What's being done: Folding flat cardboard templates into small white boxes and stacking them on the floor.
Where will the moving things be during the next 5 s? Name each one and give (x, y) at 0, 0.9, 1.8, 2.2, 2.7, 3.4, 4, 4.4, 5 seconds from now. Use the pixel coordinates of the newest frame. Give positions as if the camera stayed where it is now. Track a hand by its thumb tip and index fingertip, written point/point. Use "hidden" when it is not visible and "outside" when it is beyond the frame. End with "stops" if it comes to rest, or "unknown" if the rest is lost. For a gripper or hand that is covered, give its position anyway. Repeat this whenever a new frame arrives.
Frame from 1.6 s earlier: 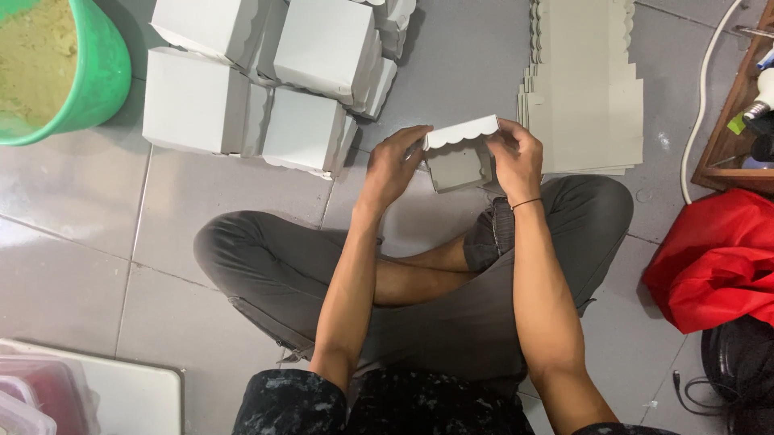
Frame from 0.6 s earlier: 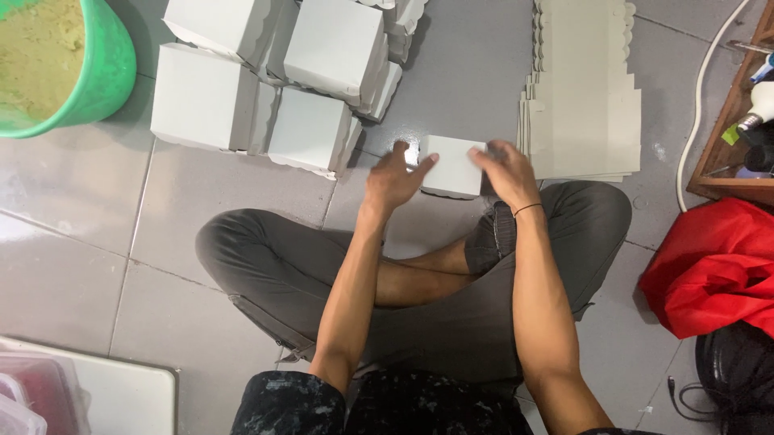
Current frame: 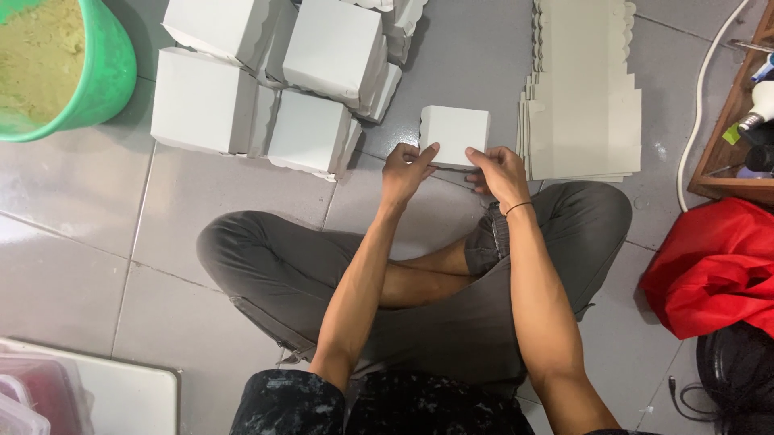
white cardboard box: (455, 137) (448, 128) (453, 125) (456, 123) (456, 122) (455, 114) (364, 112) (319, 117) (319, 117)
scalloped cardboard box template: (585, 85) (585, 85) (585, 85) (585, 85) (585, 85) (585, 85) (585, 85) (585, 85) (602, 94)
left hand: (438, 145)/(421, 153) (428, 141)/(419, 149) (440, 150)/(422, 150) (442, 144)/(425, 142) (436, 139)/(425, 140) (438, 135)/(413, 121) (365, 160)/(339, 153) (386, 195)/(350, 172) (481, 184)/(475, 148)
right hand: (469, 152)/(478, 161) (466, 148)/(476, 150) (469, 147)/(476, 148) (471, 148)/(474, 150) (471, 147)/(478, 149) (484, 125)/(486, 108) (556, 136)/(535, 129) (574, 139)/(587, 127) (581, 121)/(653, 118)

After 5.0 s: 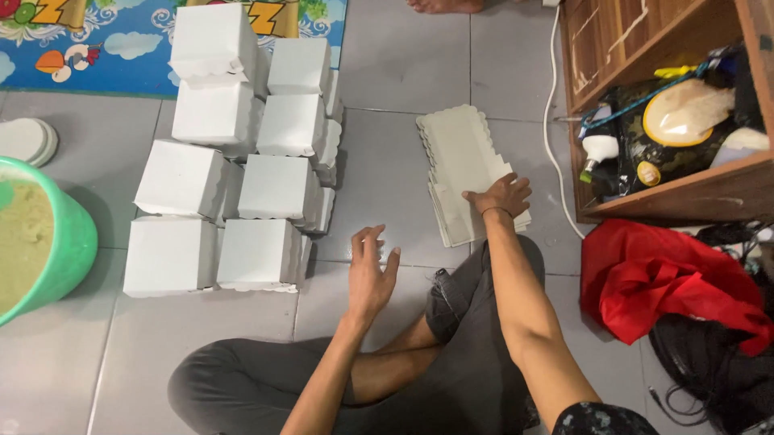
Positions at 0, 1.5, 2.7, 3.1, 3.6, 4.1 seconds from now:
scalloped cardboard box template: (469, 172) (447, 216) (358, 201) (375, 210) (371, 205) (372, 201)
left hand: (396, 251)/(383, 227) (402, 285)/(376, 275) (357, 292)/(360, 282) (363, 291)/(364, 265) (360, 251)/(349, 239) (341, 241)/(327, 237)
right hand: (468, 192)/(514, 177) (502, 229)/(506, 229) (384, 268)/(387, 266) (393, 281)/(389, 263) (391, 233)/(398, 211) (368, 254)/(367, 240)

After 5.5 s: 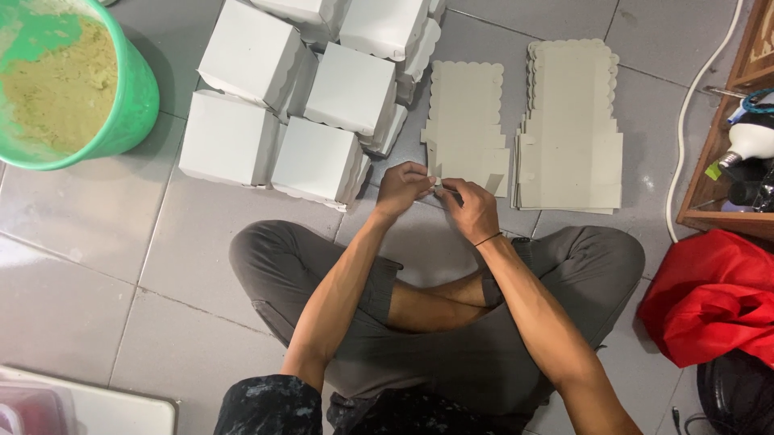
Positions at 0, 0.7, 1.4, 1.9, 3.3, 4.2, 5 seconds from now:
scalloped cardboard box template: (467, 133) (466, 135) (469, 137) (468, 139) (451, 131) (452, 137) (453, 151)
left hand: (433, 181)/(427, 172) (431, 188)/(427, 179) (448, 196)/(438, 187) (434, 195)/(428, 191) (461, 199)/(458, 189) stops
right hand: (444, 191)/(444, 183) (443, 197)/(441, 190) (450, 198)/(446, 191) (447, 195)/(438, 186) (465, 194)/(475, 183) (463, 201)/(463, 192) (476, 208)/(479, 191)

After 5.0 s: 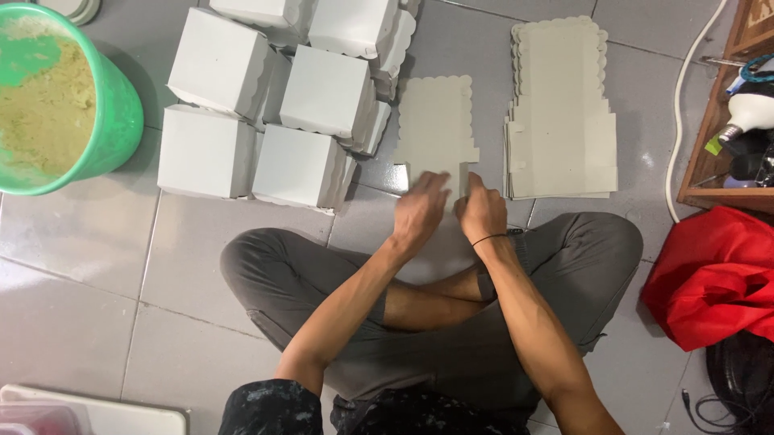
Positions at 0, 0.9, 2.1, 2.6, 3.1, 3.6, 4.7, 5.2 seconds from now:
scalloped cardboard box template: (435, 143) (442, 151) (449, 160) (470, 163) (463, 171) (462, 163) (464, 162) (454, 165)
left hand: (444, 192)/(446, 176) (417, 189)/(423, 161) (419, 193)/(430, 155) (447, 203)/(456, 171) (431, 192)/(424, 186) (428, 183)/(427, 180) (432, 184)/(429, 179) (429, 184)/(423, 186)
right hand: (465, 198)/(468, 181) (458, 188)/(458, 170) (447, 187)/(472, 170) (453, 178)/(456, 170) (444, 188)/(445, 177) (443, 188)/(442, 178) (440, 183)/(440, 176) (440, 186)/(436, 182)

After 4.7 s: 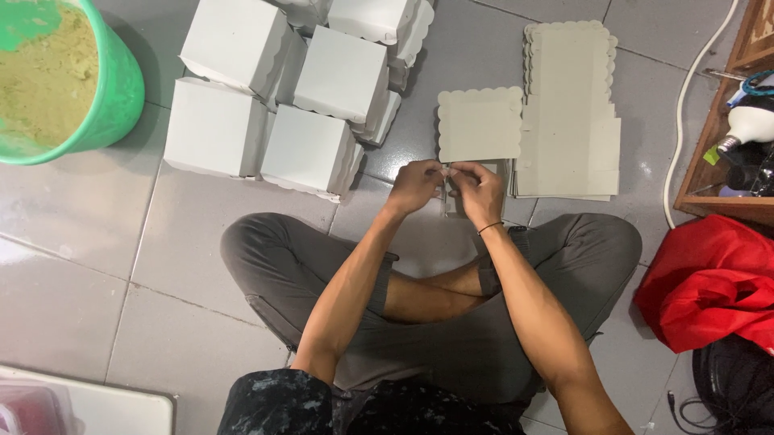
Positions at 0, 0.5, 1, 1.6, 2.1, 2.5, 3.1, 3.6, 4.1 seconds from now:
scalloped cardboard box template: (479, 155) (467, 157) (439, 147) (437, 147) (439, 151) (441, 153) (438, 154) (449, 156) (444, 167)
left hand: (446, 174)/(442, 170) (443, 174)/(435, 177) (408, 157)/(406, 168) (459, 157)/(457, 159) (456, 166)/(459, 167) (456, 167)/(460, 170) (455, 171)/(455, 169) (461, 188)/(465, 174) (424, 146)/(411, 132)
right hand: (453, 175)/(452, 168) (451, 178)/(447, 173) (474, 172)/(477, 157) (468, 176)/(468, 159) (472, 173)/(471, 162) (463, 173)/(469, 165) (472, 172)/(469, 167) (476, 175)/(476, 174) (469, 175)/(482, 155)

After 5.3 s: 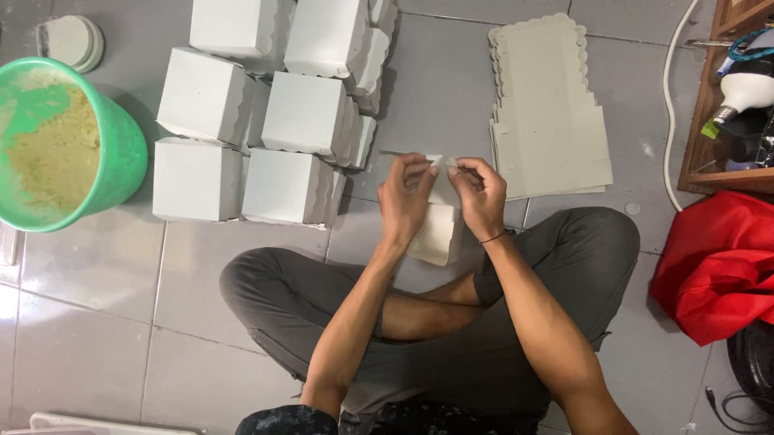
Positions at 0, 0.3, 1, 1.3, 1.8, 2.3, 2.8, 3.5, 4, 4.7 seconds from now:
left hand: (435, 171)/(424, 157) (441, 178)/(429, 168) (434, 180)/(433, 173) (438, 182)/(436, 178) (437, 181)/(434, 177) (435, 181)/(433, 175) (435, 182)/(433, 177) (430, 179)/(431, 173) (422, 177)/(427, 173) (441, 190)/(445, 168)
right hand: (452, 173)/(452, 169) (447, 174)/(448, 172) (442, 176)/(444, 176) (446, 176)/(449, 175) (444, 177)/(442, 177) (441, 178)/(441, 176) (440, 178)/(438, 178) (437, 179)/(441, 175) (430, 181)/(437, 168) (456, 167)/(456, 156)

